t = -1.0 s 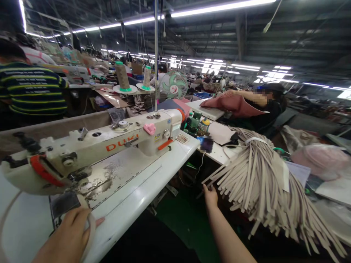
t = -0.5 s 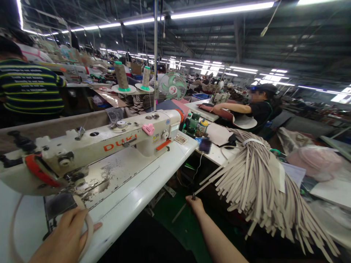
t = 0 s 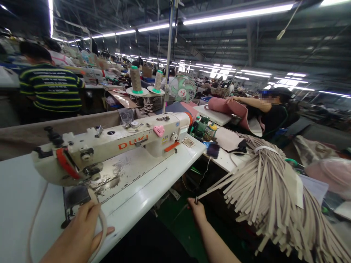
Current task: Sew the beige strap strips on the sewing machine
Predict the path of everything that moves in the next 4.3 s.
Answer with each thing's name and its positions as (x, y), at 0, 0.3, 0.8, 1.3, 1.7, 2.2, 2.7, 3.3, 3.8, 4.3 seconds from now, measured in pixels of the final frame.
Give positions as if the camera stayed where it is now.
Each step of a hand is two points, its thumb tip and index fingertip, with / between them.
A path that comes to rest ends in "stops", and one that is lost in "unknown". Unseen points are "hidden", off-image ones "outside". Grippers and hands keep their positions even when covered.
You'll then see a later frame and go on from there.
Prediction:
beige strap strip: (103, 221) (104, 220) (104, 215) (105, 216) (103, 217) (104, 220) (104, 219) (96, 200) (93, 194) (91, 190)
beige strap strip: (207, 192) (205, 188) (203, 180) (198, 175) (181, 173) (164, 183) (145, 194) (135, 200) (128, 210) (132, 208)
dark thread snips: (196, 201) (199, 196) (200, 189) (195, 188) (183, 191) (168, 198) (160, 208) (153, 216) (149, 223) (149, 222)
left hand: (109, 221)/(102, 206) (103, 216)/(103, 206) (101, 214)/(105, 206) (99, 218)/(107, 205) (89, 215)/(99, 202) (83, 220)/(98, 204) (85, 221)/(99, 203) (90, 219)/(100, 204) (87, 220)/(100, 204) (90, 208)/(97, 196)
right hand: (189, 194)/(190, 199) (195, 189)/(194, 193) (196, 182)/(192, 186) (190, 181)/(186, 184) (175, 186)/(172, 187) (161, 196)/(156, 195) (147, 213)/(149, 215) (141, 221)/(145, 225) (138, 230)/(146, 230) (138, 225)/(144, 231)

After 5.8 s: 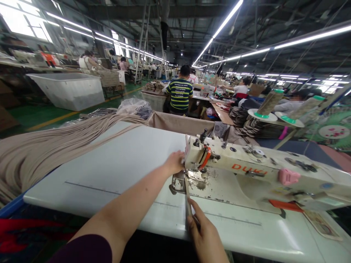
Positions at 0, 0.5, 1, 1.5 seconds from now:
beige strap strip: (188, 196) (187, 194) (187, 191) (187, 187)
dark thread snips: (196, 221) (194, 212) (192, 208) (189, 200)
right hand: (190, 215)/(188, 198) (189, 208)/(188, 195) (189, 205)/(187, 192) (187, 200)/(185, 198)

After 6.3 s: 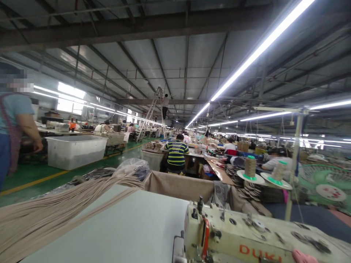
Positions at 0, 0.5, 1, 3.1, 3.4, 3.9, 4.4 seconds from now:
beige strap strip: hidden hidden outside (172, 221) (166, 223) (162, 232) (162, 250)

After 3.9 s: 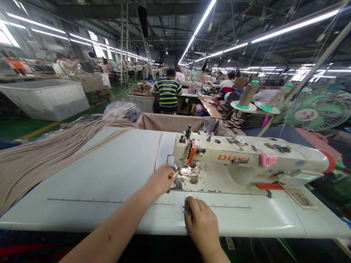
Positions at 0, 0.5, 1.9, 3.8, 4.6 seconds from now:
beige strap strip: (158, 153) (159, 163) (177, 202) (176, 204) (174, 206)
beige strap strip: hidden hidden outside hidden (283, 255)
dark thread snips: (188, 208) (191, 211) outside hidden (277, 262)
left hand: (173, 178)/(175, 178) (178, 192)/(182, 185) (181, 202)/(180, 197) (174, 197)/(179, 191) (170, 195)/(177, 188)
right hand: (194, 209)/(187, 199) (194, 208)/(189, 199) outside unknown

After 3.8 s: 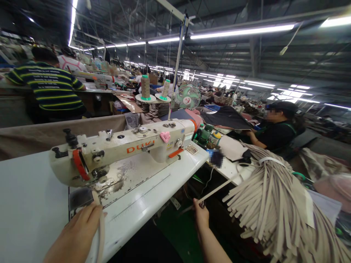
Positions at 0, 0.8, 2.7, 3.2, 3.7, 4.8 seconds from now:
beige strap strip: (102, 225) (101, 229) (89, 190) (85, 184) (87, 188) (87, 175)
beige strap strip: hidden (187, 187) hidden hidden (132, 197) (95, 206)
dark thread snips: hidden (186, 195) hidden hidden hidden (110, 221)
left hand: (96, 220)/(104, 208) (90, 223)/(101, 207) (95, 213)/(102, 204) (81, 211)/(98, 197) (85, 206)/(95, 195) (88, 174)/(94, 163)

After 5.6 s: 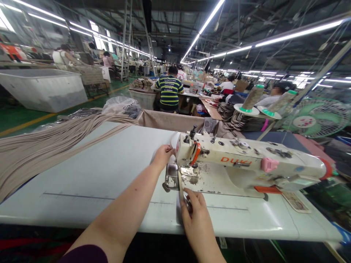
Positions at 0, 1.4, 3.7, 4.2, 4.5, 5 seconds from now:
beige strap strip: (172, 140) (126, 168) hidden hidden hidden hidden
dark thread snips: (188, 202) (151, 186) hidden hidden hidden (182, 207)
left hand: (174, 150)/(173, 153) (135, 184)/(133, 184) (110, 175)/(116, 172) unknown
right hand: (185, 200)/(184, 189) (152, 181)/(148, 191) unknown

